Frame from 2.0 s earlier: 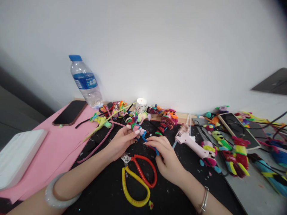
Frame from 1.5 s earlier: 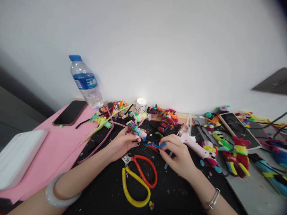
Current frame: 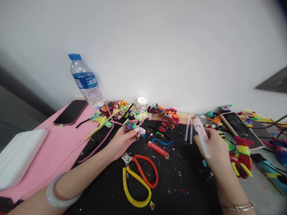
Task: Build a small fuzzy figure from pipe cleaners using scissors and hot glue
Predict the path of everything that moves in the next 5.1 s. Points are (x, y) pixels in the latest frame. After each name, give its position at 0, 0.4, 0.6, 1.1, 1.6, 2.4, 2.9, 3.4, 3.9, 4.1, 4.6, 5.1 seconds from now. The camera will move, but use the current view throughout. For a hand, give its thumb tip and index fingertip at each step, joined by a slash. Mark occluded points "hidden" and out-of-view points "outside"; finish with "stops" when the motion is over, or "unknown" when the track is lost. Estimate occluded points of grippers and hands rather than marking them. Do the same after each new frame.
pale pink hot glue gun: (199, 128) (188, 133) (173, 143) stops
left hand: (138, 129)/(137, 121) (141, 131)/(138, 126) (141, 131)/(137, 126) (142, 132)/(138, 126) (142, 133)/(139, 123) (140, 131)/(139, 122) (140, 131)/(139, 127) stops
right hand: (196, 135)/(199, 130) (181, 141)/(179, 141) (169, 150)/(172, 154) (167, 151)/(172, 158) (168, 150)/(172, 156) (169, 151)/(173, 158) (169, 151)/(173, 157) (168, 151)/(172, 157) (169, 152)/(172, 157) (168, 153)/(175, 160) (169, 154)/(173, 159) (169, 151)/(174, 158)

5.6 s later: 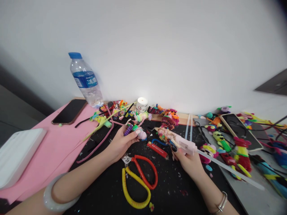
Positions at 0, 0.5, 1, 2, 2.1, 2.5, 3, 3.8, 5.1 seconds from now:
multicolored pipe cleaner doll with purple coil and pale skirt: (135, 129) (137, 127) (134, 123) (134, 123) (134, 122) (138, 128) (138, 130) (138, 128) (144, 140)
blue pipe cleaner: (161, 142) (161, 142) (161, 142) (157, 147) (157, 147) (161, 142) (164, 142) (161, 139) (166, 152)
pale pink hot glue gun: (178, 140) (186, 128) (183, 132) (187, 137) stops
left hand: (140, 130)/(138, 124) (141, 131)/(139, 123) (135, 126)/(136, 127) (131, 122)/(137, 124) (131, 122)/(137, 124) (141, 131)/(138, 130) (143, 132)/(139, 129) (137, 126)/(139, 133) (147, 144)/(147, 136)
right hand: (173, 146)/(174, 151) (184, 135)/(190, 126) (187, 139)/(192, 129) (165, 148)/(161, 149) (166, 150)/(162, 151) (165, 147)/(164, 143) (163, 146)/(160, 140) (164, 144)/(163, 143) (164, 152)/(163, 153)

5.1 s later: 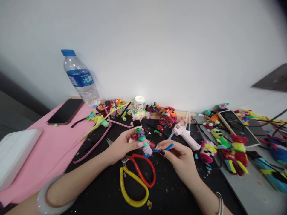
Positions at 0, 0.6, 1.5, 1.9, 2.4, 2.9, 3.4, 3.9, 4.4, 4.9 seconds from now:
multicolored pipe cleaner doll with purple coil and pale skirt: (142, 139) (142, 138) (142, 138) (142, 138) (142, 137) (142, 137) (140, 135) (141, 153) (144, 156) (140, 137)
blue pipe cleaner: (163, 150) (163, 151) (157, 149) (157, 146) (156, 145) (157, 146) (158, 145) (157, 146) stops
left hand: (145, 143)/(145, 134) (146, 143)/(146, 137) (145, 136)/(142, 140) (145, 135)/(142, 140) (146, 136)/(144, 139) (147, 138)/(145, 136) (146, 139)/(142, 134) (140, 149)/(144, 149) (142, 153)/(148, 151) (142, 142)/(141, 133)
right hand: (161, 150)/(161, 151) (161, 152)/(161, 152) (160, 147)/(159, 146) (160, 145)/(159, 145) (159, 145)/(158, 144) (158, 146)/(157, 145) (158, 146)/(158, 145) (157, 149)/(156, 146) (159, 148)/(156, 148) (160, 147)/(154, 146)

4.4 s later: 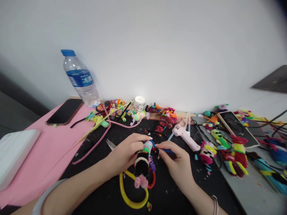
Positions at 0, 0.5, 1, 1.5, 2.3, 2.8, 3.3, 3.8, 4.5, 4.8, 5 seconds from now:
multicolored pipe cleaner doll with purple coil and pale skirt: (144, 157) (140, 138) (137, 133) (137, 133) (139, 137) (138, 138) stops
blue pipe cleaner: (158, 149) (157, 149) (158, 150) (158, 152) (160, 136) (161, 138) (161, 139) (162, 139) (163, 141) (162, 146) (162, 149)
left hand: (142, 154)/(148, 152) (142, 143)/(141, 133) (143, 139)/(140, 129) (143, 138)/(140, 129) (146, 139)/(144, 140) (146, 142)/(145, 138) (147, 142)/(145, 140) (147, 142)/(144, 139) (148, 144)/(143, 140) (152, 148)/(146, 140) (150, 146)/(147, 142)
right hand: (159, 149)/(156, 149) (160, 148)/(154, 147) (157, 150)/(153, 150) (155, 153)/(151, 151) (153, 153)/(156, 144) (153, 154)/(156, 149) (153, 153)/(155, 150) (153, 152)/(156, 149) (156, 149)/(157, 143) (163, 146)/(162, 145) (161, 149)/(161, 149)

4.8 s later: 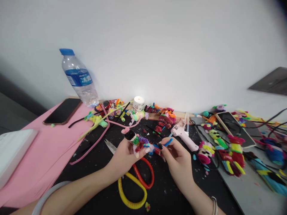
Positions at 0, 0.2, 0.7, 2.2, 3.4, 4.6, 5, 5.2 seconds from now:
multicolored pipe cleaner doll with purple coil and pale skirt: (137, 140) (136, 140) (134, 137) (135, 133) (137, 134) (136, 133) (134, 135) (135, 135)
blue pipe cleaner: (161, 146) (161, 149) (152, 151) (150, 149) (149, 145) (148, 148) (150, 147) (153, 146)
left hand: (150, 148)/(145, 140) (148, 146)/(145, 142) (146, 143)/(143, 139) (141, 137)/(141, 137) (140, 138)/(141, 140) (143, 136)/(137, 136) (144, 140)/(138, 132) (145, 141)/(139, 132)
right hand: (162, 146)/(160, 145) (160, 149)/(159, 149) (154, 154)/(152, 157) (153, 157)/(149, 155) (156, 149)/(154, 148) (150, 154)/(149, 155) (157, 152)/(154, 158) (162, 146)/(160, 157)

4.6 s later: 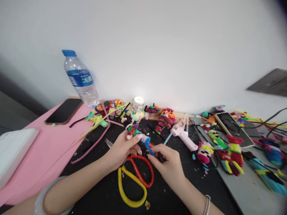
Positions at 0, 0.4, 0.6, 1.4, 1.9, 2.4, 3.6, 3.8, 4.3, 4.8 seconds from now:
multicolored pipe cleaner doll with purple coil and pale skirt: (136, 132) (135, 135) (135, 135) (132, 131) (131, 131) (130, 131) stops
blue pipe cleaner: (148, 147) (150, 146) (153, 145) (151, 139) (151, 135) (149, 135) (144, 131) (144, 131) (144, 131) (146, 131)
pale pink hot glue gun: (182, 134) (182, 134) (182, 134) (179, 131) (180, 130) (187, 126) (165, 142) stops
left hand: (144, 136)/(138, 135) (144, 139)/(138, 132) (145, 141)/(139, 132) (140, 133)/(135, 128) (139, 133)/(135, 130) stops
right hand: (150, 154)/(149, 155) (156, 151)/(154, 157) (161, 145)/(159, 156) (176, 136)/(177, 127) (181, 137)/(187, 128) (181, 133)/(181, 134) (162, 147)/(163, 151) (162, 148)/(162, 150) stops

